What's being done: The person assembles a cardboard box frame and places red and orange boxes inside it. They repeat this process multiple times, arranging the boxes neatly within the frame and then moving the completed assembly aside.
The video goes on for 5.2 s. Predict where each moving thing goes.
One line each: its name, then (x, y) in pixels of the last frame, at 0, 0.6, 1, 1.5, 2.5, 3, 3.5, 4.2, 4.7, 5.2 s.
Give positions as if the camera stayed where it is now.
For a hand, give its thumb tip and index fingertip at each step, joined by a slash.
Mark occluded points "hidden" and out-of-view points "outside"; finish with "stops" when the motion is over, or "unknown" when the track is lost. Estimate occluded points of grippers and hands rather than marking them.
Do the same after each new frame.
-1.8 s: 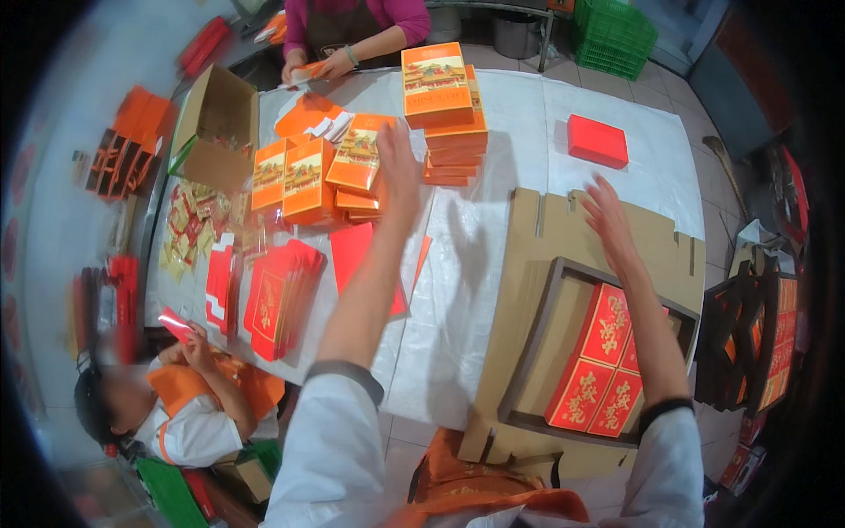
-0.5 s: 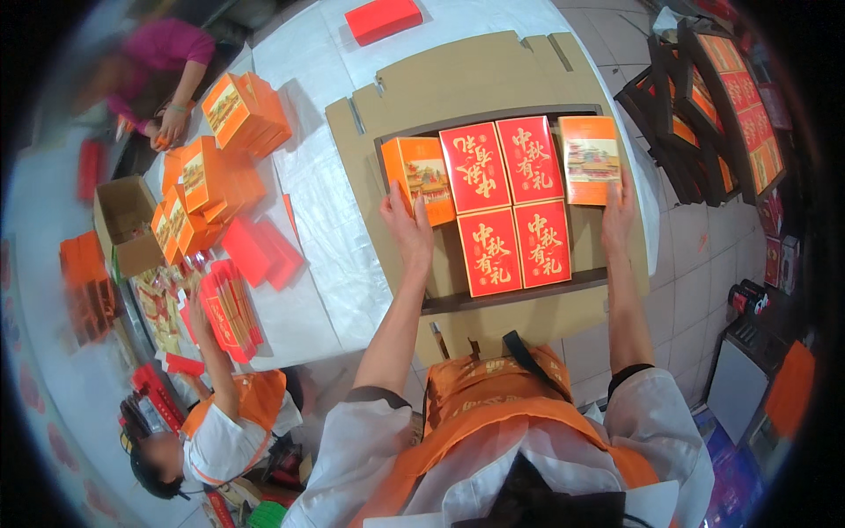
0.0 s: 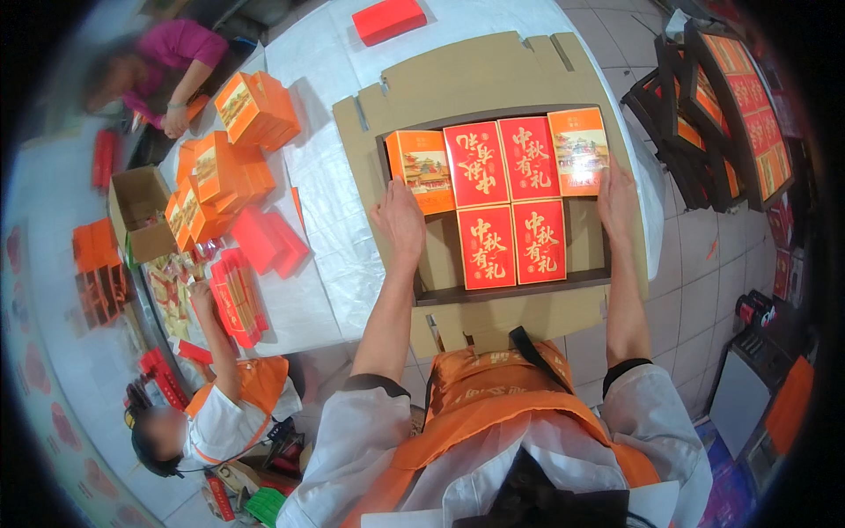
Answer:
orange palace-print box: hidden hidden hidden hidden (225, 130) (407, 281) (434, 256) stops
orange palace-print box: hidden hidden hidden hidden (271, 105) (514, 270) (597, 235) (596, 249) (587, 229) (582, 228)
left hand: (406, 189)/(402, 186) (404, 183)/(400, 182) (452, 201)/(434, 174) (472, 211)/(465, 179) (246, 142)/(256, 135) (396, 307)/(399, 291) (412, 260)/(417, 255) (415, 272)/(396, 262) (466, 278)/(445, 257) (477, 290)/(461, 270)
right hand: (605, 170)/(609, 154) (609, 162)/(610, 154) (604, 171)/(605, 155) (578, 199)/(570, 169) (278, 113)/(292, 100) (541, 292)/(550, 260) (615, 257)/(622, 240) (613, 268)/(619, 253) (612, 250)/(614, 237) (588, 264)/(596, 236)

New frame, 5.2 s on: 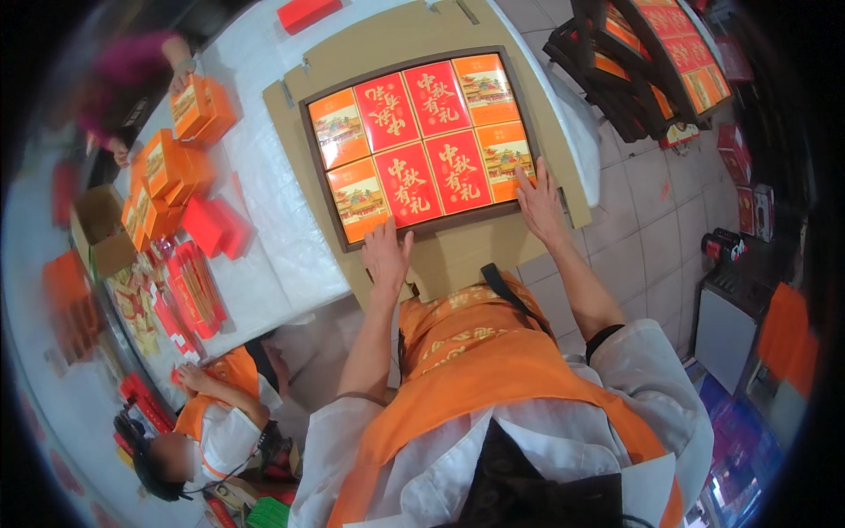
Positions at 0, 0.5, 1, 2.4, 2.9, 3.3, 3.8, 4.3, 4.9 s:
brown cardboard tray with red boxes: (422, 145) (422, 146) (423, 144) (684, 29) stops
foldable cardboard tray blank: (389, 40) (389, 40) (389, 40) (389, 40) (422, 142) (433, 167) (433, 154) (440, 152) (433, 168)
left hand: (410, 235)/(391, 218) (349, 215)/(336, 212) (334, 227)/(322, 212) (377, 213)/(362, 219) (341, 224)/(331, 233) (342, 248)/(341, 239) (360, 222)/(356, 218) (395, 217)/(383, 199) (406, 307)/(410, 268)
right hand: (518, 194)/(521, 166) (510, 163)/(520, 133) (533, 174)/(537, 164) (573, 141)/(575, 123) (552, 114)/(553, 108) (567, 146)/(565, 147) (530, 149)/(532, 139) (526, 159)/(528, 134) (549, 187)/(534, 170)

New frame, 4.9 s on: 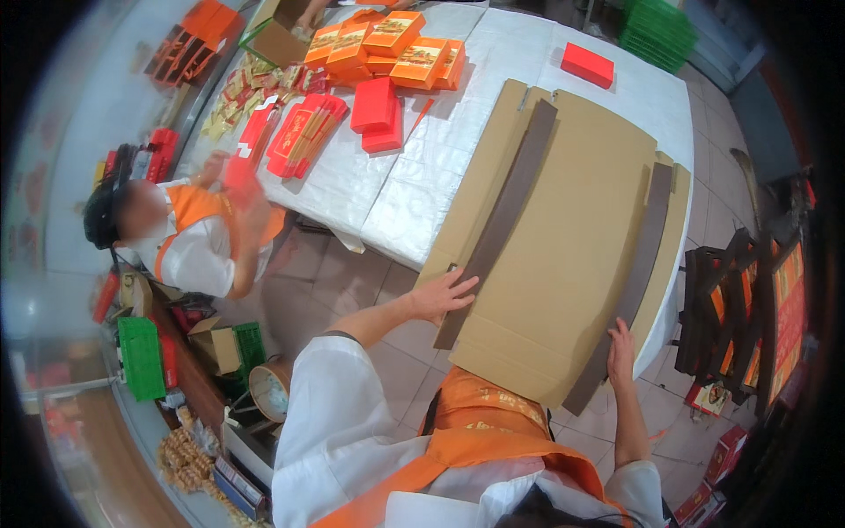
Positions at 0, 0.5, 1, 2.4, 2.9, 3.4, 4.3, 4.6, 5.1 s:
foldable cardboard tray blank: (561, 251) (561, 258) (557, 275) (552, 283) (549, 265) (557, 272) (564, 249) (545, 267) (546, 267)
left hand: (439, 320)/(475, 297) (423, 315)/(454, 303) (472, 320)/(471, 312) (524, 348)/(550, 355) (540, 324)/(547, 319) (506, 342)/(513, 323) (461, 357)/(471, 337) (516, 172)/(502, 148) (521, 182)/(524, 182)
right hand: (611, 343)/(614, 323) (599, 395)/(601, 365) (595, 400)/(599, 366) (544, 415)/(549, 403) (553, 368)/(566, 336) (552, 364)/(565, 350) (563, 388)/(576, 367) (633, 226)/(653, 223) (630, 228)/(625, 225)

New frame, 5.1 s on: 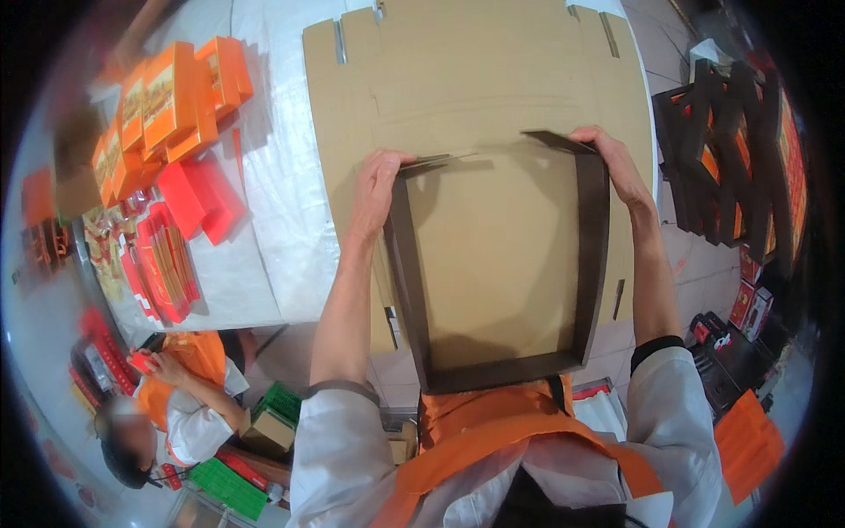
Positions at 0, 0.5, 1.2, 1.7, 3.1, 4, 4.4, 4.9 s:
foldable cardboard tray blank: (495, 251) (499, 255) (496, 259) (500, 266) (475, 214) (481, 204) stops
orange palace-print box: hidden hidden hidden hidden hidden (202, 129) (193, 134) (370, 202)
orange palace-print box: hidden hidden hidden hidden hidden (172, 96) (194, 100) (534, 168)
left hand: (402, 166)/(406, 161) (403, 161)/(384, 165) (402, 170)/(390, 165) (402, 208)/(408, 196) (316, 171)/(314, 165) (166, 141)/(163, 141) (181, 154)/(191, 142) (334, 230)/(331, 199)
right hand: (584, 144)/(574, 139) (574, 142)/(578, 151) (585, 149)/(588, 139) (582, 173)/(585, 154) (631, 172)/(646, 144) (276, 78)/(302, 50) (212, 101)/(232, 93) (569, 208)/(555, 187)

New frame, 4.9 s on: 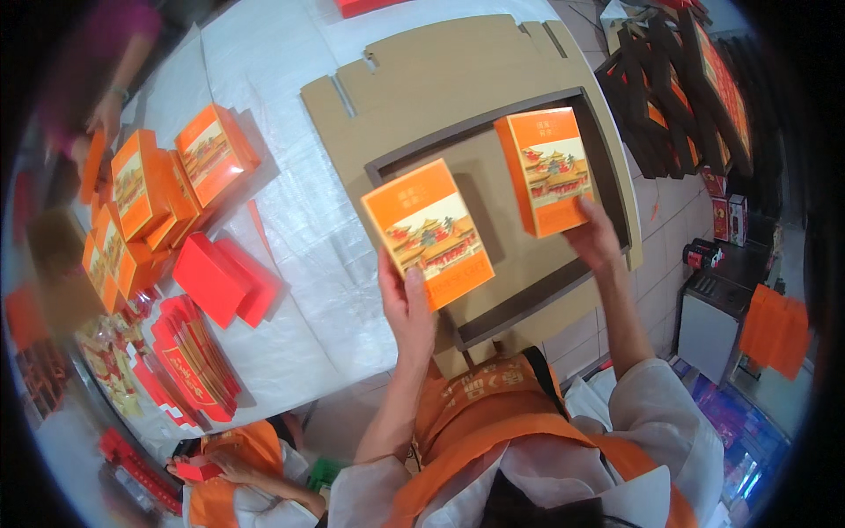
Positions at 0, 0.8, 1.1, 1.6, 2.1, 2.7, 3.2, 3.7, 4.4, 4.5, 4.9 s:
orange palace-print box: (428, 235) (421, 194) (430, 196) stops
orange palace-print box: (548, 170) (568, 138) stops
orange palace-print box: hidden hidden hidden (197, 151) (217, 147) (491, 321) (469, 279) (452, 282) (467, 280) stops
orange palace-print box: (215, 150) (215, 150) (215, 150) (219, 137) (236, 132) (593, 239) (588, 219) (592, 213) stops
red box with gold lettering: (211, 279) (211, 279) (211, 279) (211, 279) (211, 279) (211, 279) (211, 279) (211, 279) (211, 279) (212, 275) (260, 236)
red box with gold lettering: (255, 284) (255, 284) (255, 284) (255, 284) (255, 284) (255, 284) (255, 284) (255, 284) (255, 284) (263, 280) (269, 266)
left hand: (408, 268)/(387, 244) (463, 228)/(469, 213) (456, 222)/(429, 181) (232, 142)/(205, 154) (223, 159)/(226, 163) (473, 348)/(456, 332) (470, 312)/(441, 298) (468, 243)/(457, 213) (200, 301)/(201, 296) (198, 293)/(217, 274) (247, 272)/(246, 260)
right hand: (582, 192)/(560, 181) (560, 160)/(555, 134) (560, 143)/(562, 114) (242, 123)/(259, 122) (262, 124)/(269, 128) (619, 243)/(607, 229) (604, 237)/(610, 215) (573, 206)/(571, 179) (307, 265)/(297, 215) (243, 268)/(245, 225) (278, 219)/(273, 205)

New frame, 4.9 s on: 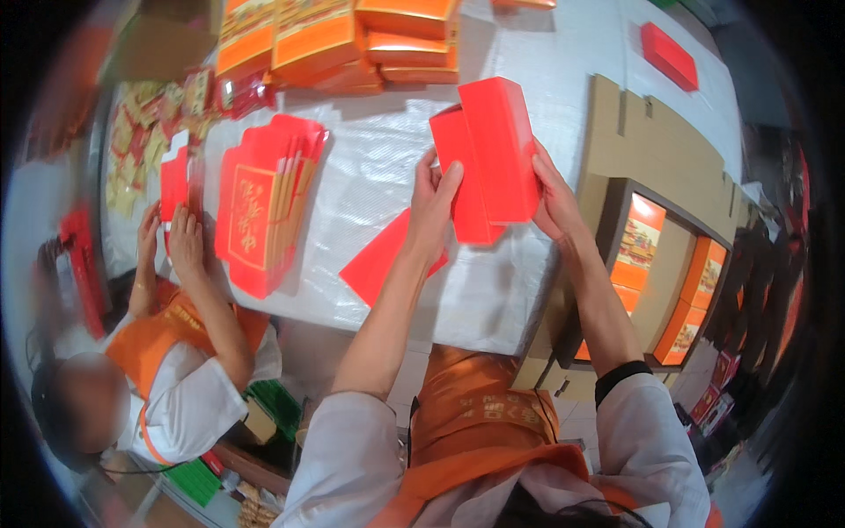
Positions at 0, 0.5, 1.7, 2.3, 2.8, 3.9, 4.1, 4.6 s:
red box with gold lettering: (502, 149) (646, 273) (676, 294) (674, 261) (674, 261) (650, 243) stops
red box with gold lettering: (462, 178) (559, 276) (587, 311) (641, 335) (636, 373) (669, 266) (669, 265) (668, 259)
left hand: (461, 167)/(440, 152) (604, 320)/(574, 266) (591, 327)/(589, 303) (665, 342)/(667, 302) (663, 357)/(665, 336) (652, 293)/(664, 270) (655, 293)/(659, 273) (665, 268)/(659, 268)
right hand: (532, 153)/(516, 133) (628, 332)/(648, 269) (678, 269)/(672, 237) (647, 368)/(658, 324) (658, 367)/(669, 332) (690, 301)/(679, 291) (689, 300)/(680, 292) (691, 293)/(679, 285)

